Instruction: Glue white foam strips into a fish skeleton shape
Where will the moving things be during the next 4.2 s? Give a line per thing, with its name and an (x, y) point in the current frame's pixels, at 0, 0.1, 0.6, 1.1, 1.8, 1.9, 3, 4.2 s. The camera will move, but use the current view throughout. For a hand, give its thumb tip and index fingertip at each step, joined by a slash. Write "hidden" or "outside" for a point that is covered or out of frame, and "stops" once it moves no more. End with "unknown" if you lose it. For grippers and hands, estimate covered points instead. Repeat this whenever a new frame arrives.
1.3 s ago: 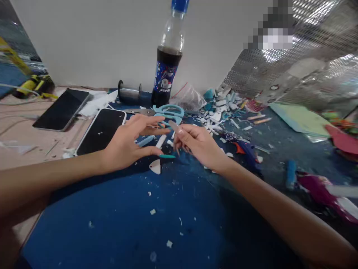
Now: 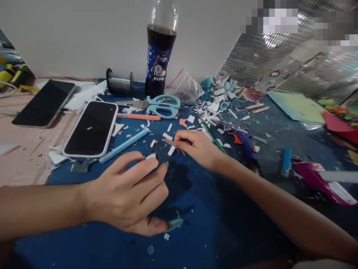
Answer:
short white foam strip: (171, 150) (171, 151) (172, 151) (173, 150) (173, 150) (173, 150) (161, 172) (160, 163)
left hand: (168, 215)/(158, 189) (170, 217)/(159, 187) (171, 210)/(162, 179) (170, 202)/(162, 175) (162, 189)/(163, 174) (161, 189)/(163, 174) (144, 162)/(142, 151) (148, 165)/(139, 155)
right hand: (170, 142)/(180, 151) (170, 143)/(180, 151) (170, 142)/(181, 151) (182, 149)/(186, 139) (177, 161)/(179, 144) (177, 161)/(179, 145) (170, 183)/(164, 163) (184, 149)/(180, 149)

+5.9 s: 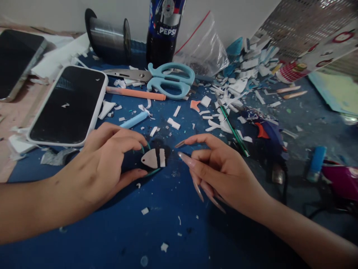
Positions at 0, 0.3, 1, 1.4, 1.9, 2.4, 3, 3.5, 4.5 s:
right hand: (182, 155)/(183, 146) (182, 155)/(183, 147) (182, 155)/(182, 146) (183, 154)/(185, 145) (192, 168)/(207, 137) (157, 203)/(167, 151) (157, 201)/(164, 151) (160, 198)/(163, 149) (174, 168)/(172, 129)

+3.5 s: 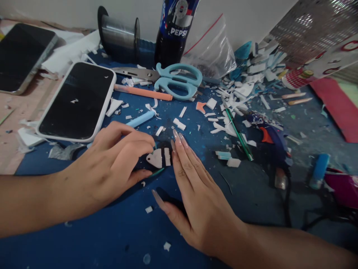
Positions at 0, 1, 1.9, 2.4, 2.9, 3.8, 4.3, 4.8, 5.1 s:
white foam strip with blue backing: (223, 154) (223, 154) (223, 154) (223, 154) (223, 154) (223, 154) (222, 150) (224, 144) (230, 157)
left hand: (148, 165)/(151, 154) (148, 170)/(151, 152) (147, 161)/(148, 149) (147, 161)/(147, 149) (146, 160)/(147, 149) (146, 165)/(151, 149) (145, 164)/(150, 150) (144, 160)/(155, 145) unknown
right hand: (164, 198)/(169, 149) (179, 169)/(181, 130) (177, 162)/(184, 125) (178, 163)/(183, 126) (179, 163)/(184, 127) (239, 164)/(238, 145) (235, 152)/(237, 140) (237, 150)/(241, 134) (263, 170)/(256, 142)

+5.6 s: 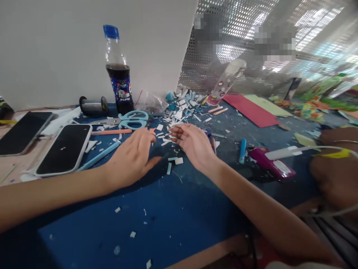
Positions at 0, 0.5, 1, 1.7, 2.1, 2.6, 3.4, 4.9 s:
white foam strip with blue backing: (169, 168) hidden hidden (124, 151) (115, 146) (112, 136) (123, 139) hidden
blue hot glue gun with orange trigger: (210, 139) (210, 139) (210, 139) (210, 139) (210, 139) (200, 136) (204, 128) (213, 117)
left hand: (162, 155)/(156, 146) (167, 167)/(163, 168) (156, 151)/(146, 166) (131, 155)/(126, 123) (120, 149)/(117, 129) (117, 139)/(113, 124) (126, 141)/(128, 128) (163, 131)/(166, 123)
right hand: (179, 125)/(178, 128) (181, 128)/(181, 131) (156, 144)/(160, 158) (120, 139)/(136, 154) (147, 134)/(162, 142) (190, 136)/(207, 140) (194, 132)/(202, 137) (203, 116)/(209, 125)

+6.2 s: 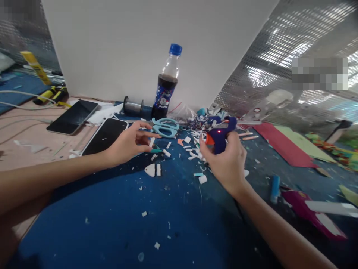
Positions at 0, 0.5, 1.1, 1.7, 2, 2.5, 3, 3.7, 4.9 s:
blue hot glue gun with orange trigger: (218, 132) (198, 144) (196, 147) (195, 147) (195, 147) (196, 147) (196, 146) (228, 141) hidden
right hand: (202, 138)/(217, 139) (186, 154)/(197, 152) (186, 157)/(198, 158) (188, 156)/(196, 157) (189, 156)/(196, 158) (190, 156)/(196, 157) (189, 156)/(197, 157) (216, 148)/(230, 152) (209, 125)/(211, 138)

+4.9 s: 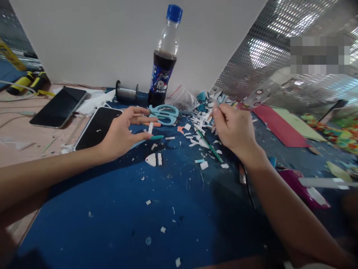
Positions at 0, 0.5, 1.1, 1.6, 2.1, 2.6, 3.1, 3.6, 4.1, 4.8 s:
white foam strip with blue backing: (150, 128) (152, 130) (153, 132) (153, 131) (167, 140) (175, 152) (175, 153) (176, 152) (174, 152) (170, 155)
left hand: (156, 135)/(149, 116) (156, 138)/(151, 118) (155, 139)/(152, 117) (155, 139)/(152, 105) (154, 147)/(146, 102) (168, 202)/(165, 180) (168, 196)/(165, 175) (164, 189)/(166, 173) (161, 183)/(166, 172) (159, 166)/(155, 150)
right hand: (214, 109)/(215, 123) (213, 123)/(215, 134) (188, 132)/(190, 146) (153, 117)/(157, 136) (165, 130)/(175, 142) (174, 142)/(187, 151) (174, 144)/(182, 152) (183, 157)/(184, 143) (179, 162)/(180, 149) (175, 163)/(174, 150)

